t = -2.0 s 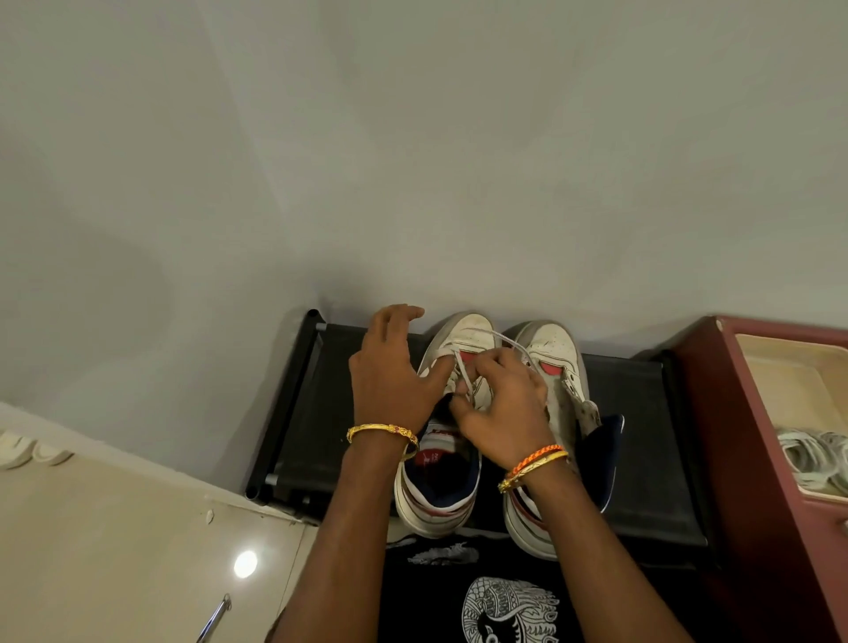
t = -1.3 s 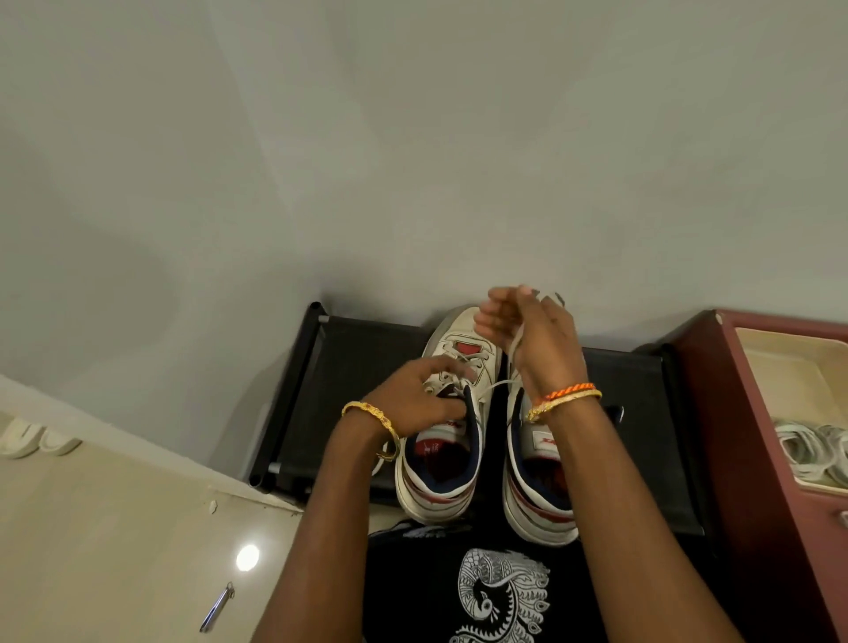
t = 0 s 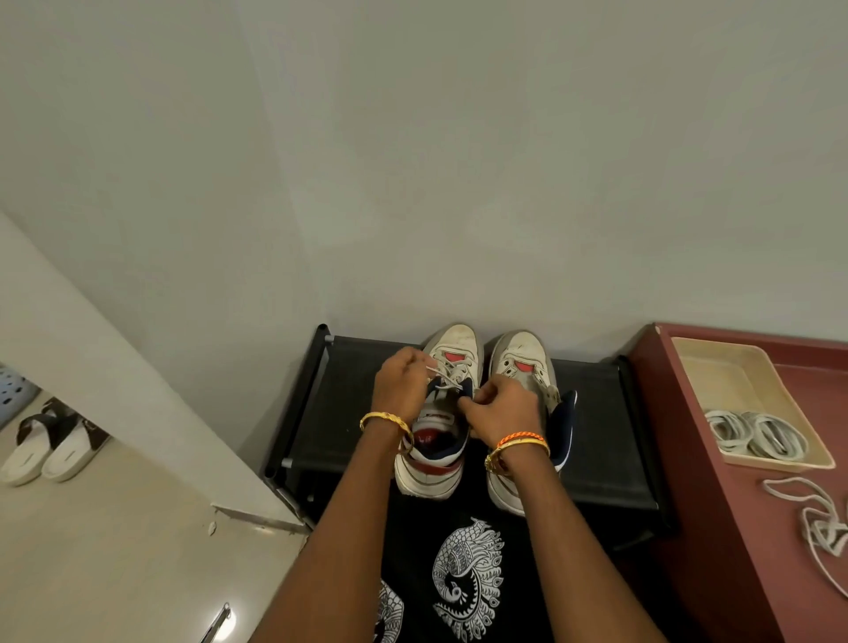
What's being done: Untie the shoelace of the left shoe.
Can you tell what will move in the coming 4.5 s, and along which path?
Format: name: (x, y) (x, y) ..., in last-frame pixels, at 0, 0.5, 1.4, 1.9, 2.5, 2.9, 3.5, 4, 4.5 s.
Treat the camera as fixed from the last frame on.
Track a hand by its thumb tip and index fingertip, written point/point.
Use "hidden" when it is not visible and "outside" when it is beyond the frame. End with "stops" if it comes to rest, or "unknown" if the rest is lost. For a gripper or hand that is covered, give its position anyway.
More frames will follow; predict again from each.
left hand: (430, 370)/(440, 369) (444, 374)/(446, 376) (427, 385)/(419, 374) (425, 384)/(413, 377) (426, 385)/(420, 376) (430, 385)/(422, 383) (431, 382)/(420, 384) (446, 387)/(449, 363) (457, 390)/(446, 381)
right hand: (460, 400)/(473, 404) (461, 401)/(474, 406) (442, 398)/(443, 378) (488, 362)/(485, 360) (452, 362)/(447, 373) (493, 341)/(497, 346) (501, 321)/(499, 328) (476, 364)/(480, 327) (473, 385)/(482, 393)

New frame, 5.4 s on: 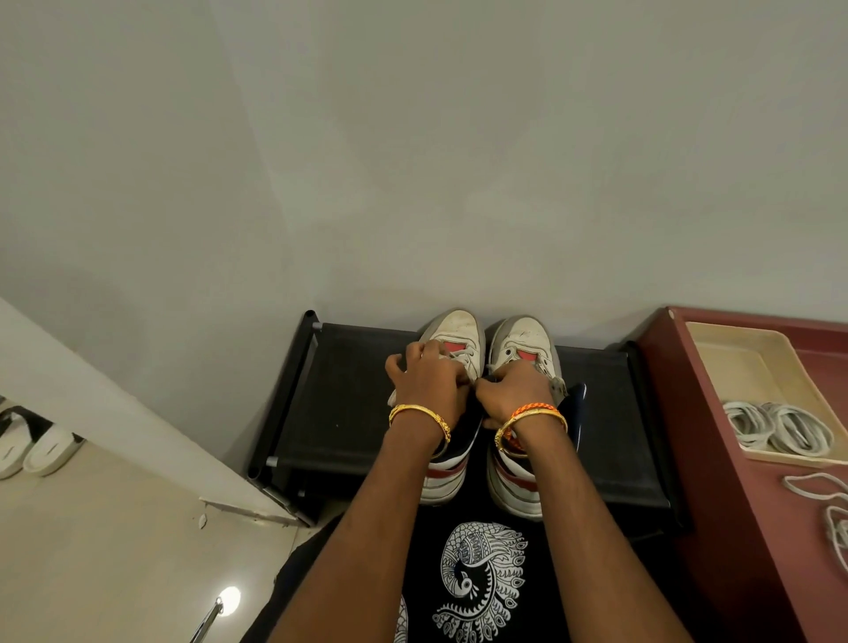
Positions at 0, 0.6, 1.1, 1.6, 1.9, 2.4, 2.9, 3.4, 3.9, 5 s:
white shoelace: (464, 365) (435, 369) (438, 359) (450, 361) (450, 360) (452, 360) (455, 362) (439, 364) (463, 363) (454, 363)
left hand: (468, 377)/(465, 369) (375, 318)/(384, 312) (406, 369)/(422, 354) (435, 375)/(415, 371) (431, 377)/(414, 376) (428, 380)/(413, 378) (430, 386)/(411, 397) (421, 368)/(411, 379) (415, 368)/(409, 379) (452, 367)/(442, 362)
right hand: (478, 384)/(478, 392) (475, 381)/(479, 396) (447, 371)/(444, 354) (479, 348)/(475, 349) (479, 349)/(460, 347) (472, 334)/(468, 336) (501, 330)/(497, 329) (443, 382)/(442, 380) (567, 301)/(569, 301) (468, 380)/(484, 387)

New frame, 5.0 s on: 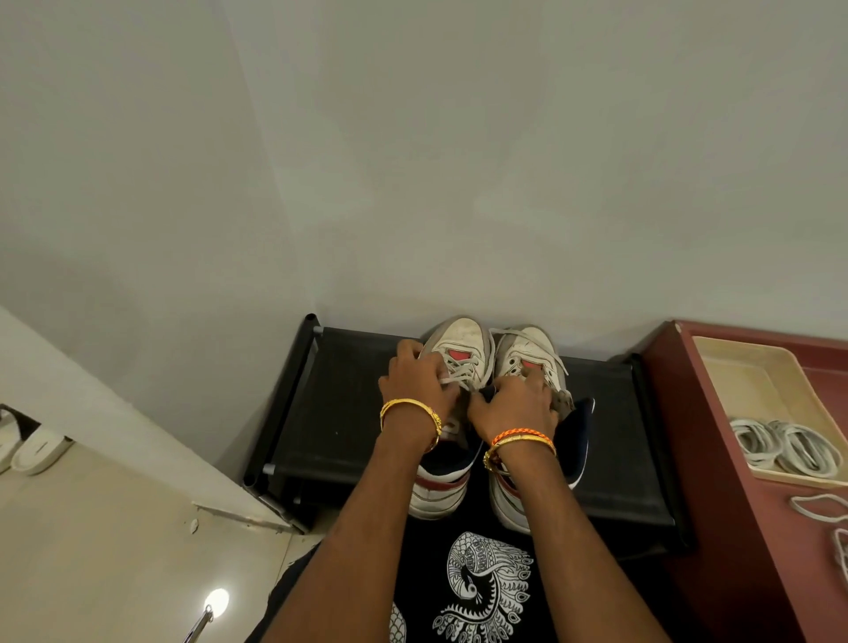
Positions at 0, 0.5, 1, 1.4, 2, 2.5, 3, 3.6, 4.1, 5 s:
white shoelace: (458, 373) (461, 372) (469, 373) (441, 360) (469, 370) (444, 371) (442, 366) (457, 368) (445, 365) (450, 371)
left hand: (456, 377)/(446, 371) (441, 363)/(453, 364) (468, 376)/(469, 372) (376, 307)/(380, 306) (464, 369)/(462, 362) (385, 339)/(318, 319) (435, 384)/(425, 388) (428, 388)/(423, 385) stops
right hand: (473, 391)/(488, 397) (472, 391)/(486, 401) (478, 394)/(489, 412) (485, 397)/(497, 413) (482, 394)/(488, 410) (470, 384)/(484, 369) (446, 370)/(447, 367) (499, 350)/(500, 340) (458, 363)/(457, 357) (477, 360)/(490, 365)

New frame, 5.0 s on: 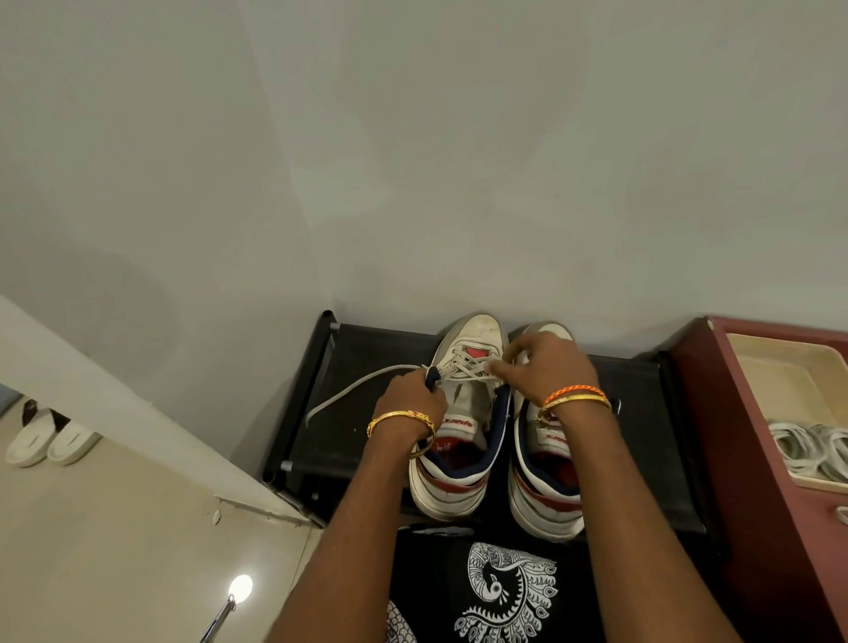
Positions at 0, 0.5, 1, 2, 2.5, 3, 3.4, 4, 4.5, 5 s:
white shoelace: (468, 370) (477, 371) (487, 368) (468, 367) (490, 370) (460, 364) (492, 369) (460, 364) (453, 364) (470, 364)
left hand: (440, 385)/(435, 385) (447, 382)/(435, 366) (482, 375)/(479, 356) (424, 340)/(414, 329) (474, 355)/(475, 357) (363, 311)/(362, 306) (488, 371)/(483, 363) (402, 345)/(327, 337) (455, 384)/(448, 385) (443, 375)/(438, 372)
right hand: (496, 359)/(509, 364) (549, 299)/(553, 300) (494, 381)/(510, 374) (506, 387)/(516, 399) (510, 381)/(517, 391) (509, 387)/(515, 397) (513, 387)/(521, 399) (494, 368)/(505, 365) (470, 371)/(471, 358) (531, 349)/(526, 354)

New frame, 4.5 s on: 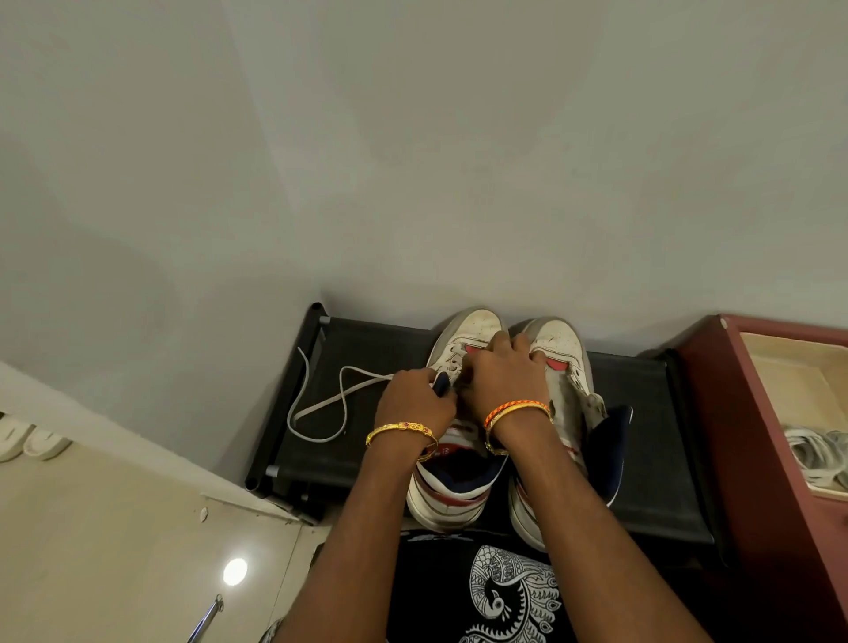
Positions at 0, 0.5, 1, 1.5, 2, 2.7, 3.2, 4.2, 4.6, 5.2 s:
white shoelace: (450, 363) (469, 363) (451, 365) (476, 363) (453, 367) (480, 366) (494, 366) (465, 364) (482, 350) (456, 363)
left hand: (453, 386)/(445, 386) (440, 376)/(435, 372) (441, 376)/(441, 371) (437, 375)/(435, 373) (440, 378)/(443, 383) (437, 378)/(435, 383) (484, 365)/(487, 347) (428, 334)/(436, 340) (492, 367)/(484, 353) (389, 303)/(390, 297)
right hand: (469, 371)/(470, 357) (535, 348)/(529, 353) (452, 383)/(465, 366) (573, 326)/(571, 320) (461, 373)/(464, 367) (626, 321)/(620, 314) (497, 378)/(508, 361) (505, 386)/(513, 392) stops

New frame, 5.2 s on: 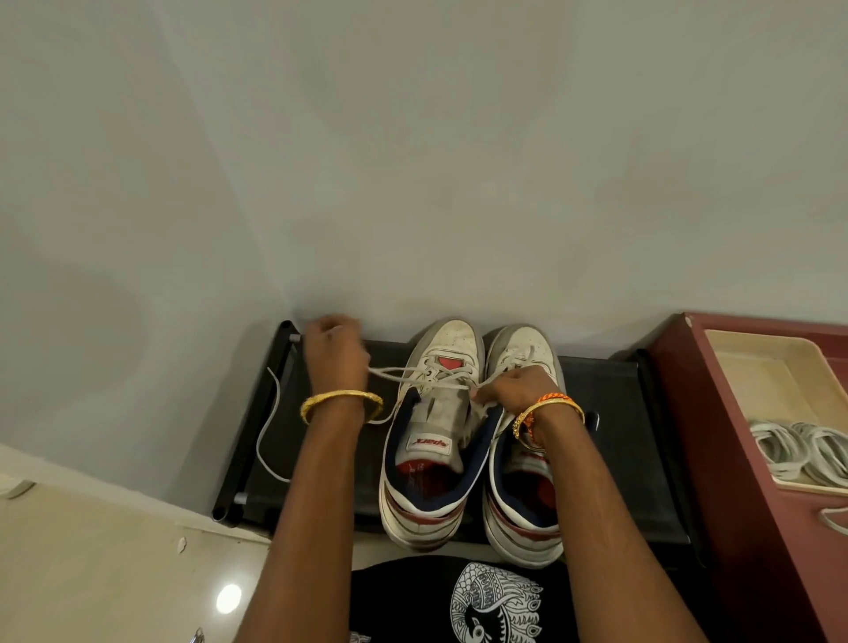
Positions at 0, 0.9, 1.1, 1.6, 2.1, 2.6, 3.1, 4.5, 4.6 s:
white shoelace: (421, 377) (419, 370) (415, 380) (434, 379) (420, 375) (435, 374) (420, 374) (454, 372) (448, 375)
left hand: (351, 319)/(352, 313) (327, 324)/(329, 319) (280, 328)/(286, 320) (445, 404)/(419, 384) (408, 387)/(402, 382) (402, 388)/(399, 388) (402, 383)/(400, 384) stops
right hand: (474, 397)/(480, 399) (472, 398)/(483, 401) (473, 397)/(484, 400) (460, 369)/(445, 367) (439, 378)/(434, 376) (486, 345)/(477, 345) (442, 361)/(442, 361) (568, 347)/(573, 347) (533, 342)/(546, 331)

